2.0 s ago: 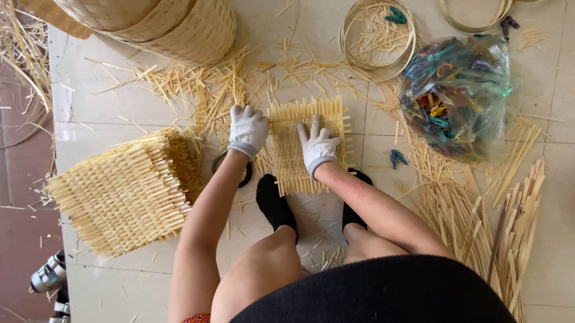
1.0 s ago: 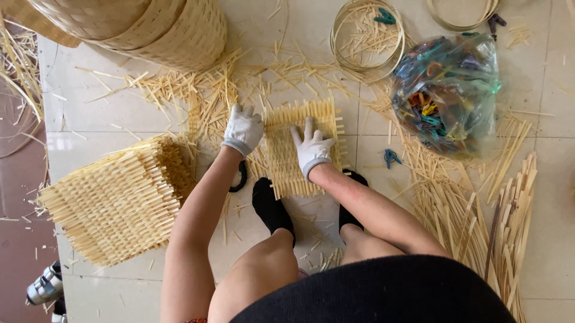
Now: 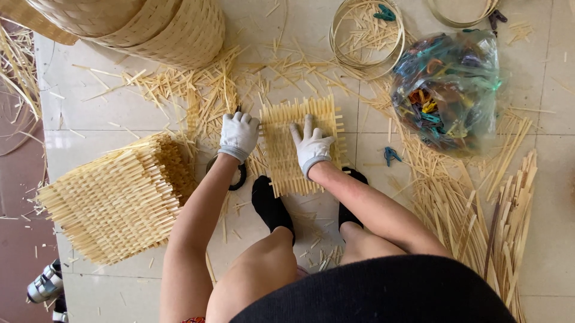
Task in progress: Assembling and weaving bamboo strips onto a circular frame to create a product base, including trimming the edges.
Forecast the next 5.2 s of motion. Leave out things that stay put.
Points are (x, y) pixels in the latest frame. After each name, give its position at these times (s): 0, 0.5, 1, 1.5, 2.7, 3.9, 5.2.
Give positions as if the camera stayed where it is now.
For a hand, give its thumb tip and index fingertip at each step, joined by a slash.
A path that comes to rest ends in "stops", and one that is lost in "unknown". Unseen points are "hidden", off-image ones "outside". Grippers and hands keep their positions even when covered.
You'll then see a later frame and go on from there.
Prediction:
woven bamboo mat: (301, 146) (301, 145) (301, 145) (300, 145) (298, 146) (295, 139) (307, 165)
left hand: (257, 127)/(255, 124) (251, 127)/(255, 122) (250, 127)/(257, 120) (254, 110)/(253, 103) (246, 154)/(233, 139) (296, 172)/(304, 155) (298, 178)/(308, 164)
right hand: (310, 153)/(294, 124) (310, 151)/(295, 123) (310, 150)/(293, 123) (310, 151)/(293, 122) (301, 171)/(292, 124) (310, 179)/(308, 143) (324, 163)/(339, 152)

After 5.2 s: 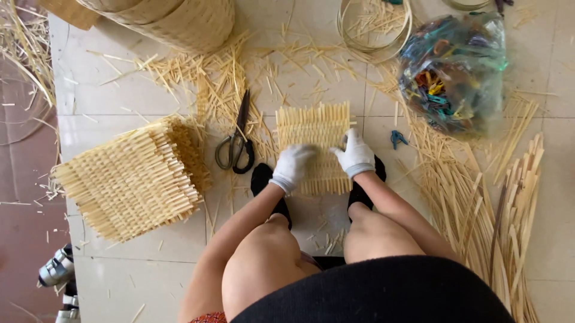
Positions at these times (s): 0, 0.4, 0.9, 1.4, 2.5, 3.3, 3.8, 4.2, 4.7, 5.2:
woven bamboo mat: (314, 148) (314, 148) (315, 151) (315, 137) (305, 131) stops
bamboo ring frame: hidden hidden hidden hidden (359, 80) (310, 138) (305, 128) (302, 127) (303, 129) (313, 154)
left hand: (305, 162)/(315, 148) (298, 152)/(281, 147) (296, 156)/(285, 151) (296, 149)/(311, 135) (294, 139)/(298, 125) (275, 135)/(274, 116) (273, 129)/(268, 121) (272, 128)/(268, 122) (269, 132)/(267, 115) (282, 156)/(279, 140)
right hand: (330, 147)/(346, 136) (331, 147)/(349, 138) (333, 150)/(347, 133) (331, 135)/(335, 129) (385, 112)/(373, 117) (338, 123)/(341, 117) (334, 116)/(335, 108) (331, 115)/(332, 105) (332, 118)/(333, 109) (343, 145)/(346, 136)

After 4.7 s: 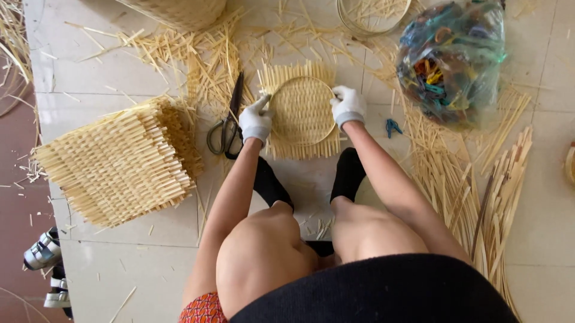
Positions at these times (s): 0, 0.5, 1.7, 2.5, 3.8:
woven bamboo mat: (301, 110) (301, 110) (311, 144) stops
bamboo ring frame: (302, 110) (310, 137) (311, 144) stops
left hand: (267, 112)/(266, 94) (279, 137)/(277, 120) (282, 132)/(279, 127) (301, 121)/(313, 107) (286, 133)/(291, 119)
right hand: (332, 101)/(333, 91) (341, 129)/(344, 120) (338, 130)/(341, 123) (326, 116)/(321, 111) (311, 107)/(312, 94)

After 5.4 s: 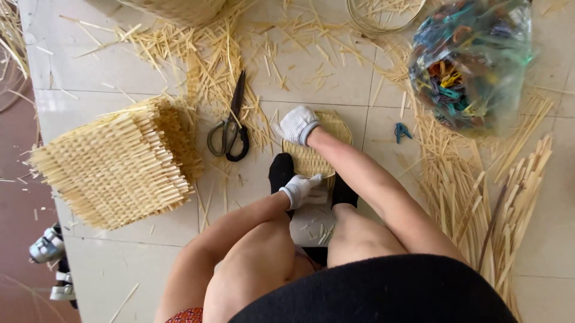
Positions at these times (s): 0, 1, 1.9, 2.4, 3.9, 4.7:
woven bamboo mat: (317, 145) (318, 141) (317, 150) (316, 150) (317, 151) (322, 111)
bamboo ring frame: (317, 146) (317, 150) (317, 152) (316, 151) (317, 152) (322, 115)
left hand: (321, 174)/(323, 181) (303, 123)/(296, 100) (308, 127)/(314, 116) (308, 119)/(311, 108) (290, 140)/(290, 138) (298, 131)/(300, 111)
right hand: (274, 126)/(295, 131) (334, 122)/(338, 110) (319, 112)/(327, 116) (319, 105)/(324, 107) (337, 114)/(341, 123) (348, 116)/(364, 91)

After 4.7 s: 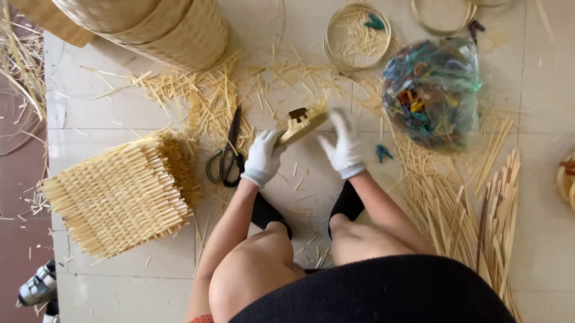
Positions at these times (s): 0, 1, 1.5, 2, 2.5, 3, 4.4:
woven bamboo mat: (302, 127) (307, 126) (310, 127) (315, 121) (311, 141) (315, 139) (315, 124)
bamboo ring frame: (303, 131) (307, 129) (310, 131) (315, 126) (311, 143) (315, 141) (315, 125)
brown wooden block: (297, 114) (305, 116) (315, 117) (321, 111) (309, 132) (314, 138) (316, 120)
left hand: (283, 145)/(283, 128) (299, 134)/(299, 124) (298, 137)/(295, 126) (289, 130)/(289, 124) (277, 155)/(275, 143) (272, 188)/(273, 178) (251, 181)/(246, 170)
right hand: (325, 130)/(336, 109) (314, 130)/(314, 122) (337, 125)/(336, 124) (343, 124)/(340, 119) (324, 167)/(322, 163) (313, 151)/(315, 126) (307, 147)/(313, 122)

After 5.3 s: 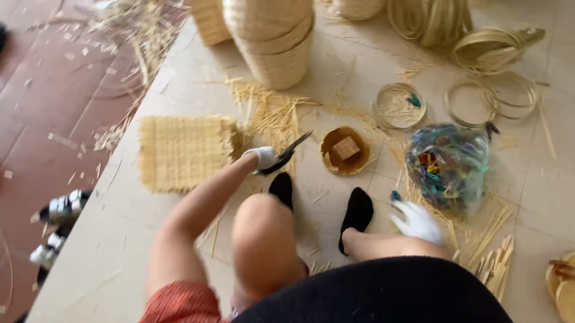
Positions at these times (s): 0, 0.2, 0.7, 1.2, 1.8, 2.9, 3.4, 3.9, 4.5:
woven bamboo mat: (345, 152) (345, 152) (345, 152) (357, 147) (358, 144) (365, 133) (366, 131) (368, 130) (353, 141)
bamboo ring frame: (345, 153) (345, 153) (345, 153) (358, 150) (359, 148) (367, 137) (368, 135) (370, 133) (354, 145)
large black scissors: (283, 155) (284, 162) (322, 143) (328, 130) (332, 133) (333, 129) stops
brown wooden block: (346, 148) (346, 148) (346, 148) (360, 139) (357, 138) (359, 129) (358, 127) (360, 123) (356, 131)
left hand: (279, 166)/(268, 170) (283, 179)/(266, 177) (316, 174)/(307, 175) (312, 163)/(306, 157) (315, 163)/(310, 162) (324, 160)/(318, 160) (326, 159)/(320, 156) (324, 159)/(318, 159) (324, 160)/(317, 160)
right hand: (375, 214)/(374, 197) (371, 211)/(362, 189) (368, 167)/(364, 166) (370, 154)/(369, 138) (369, 152)/(371, 122) (369, 143)/(379, 114) (364, 140)/(382, 108) (364, 139)/(380, 108) (359, 146)/(368, 120)

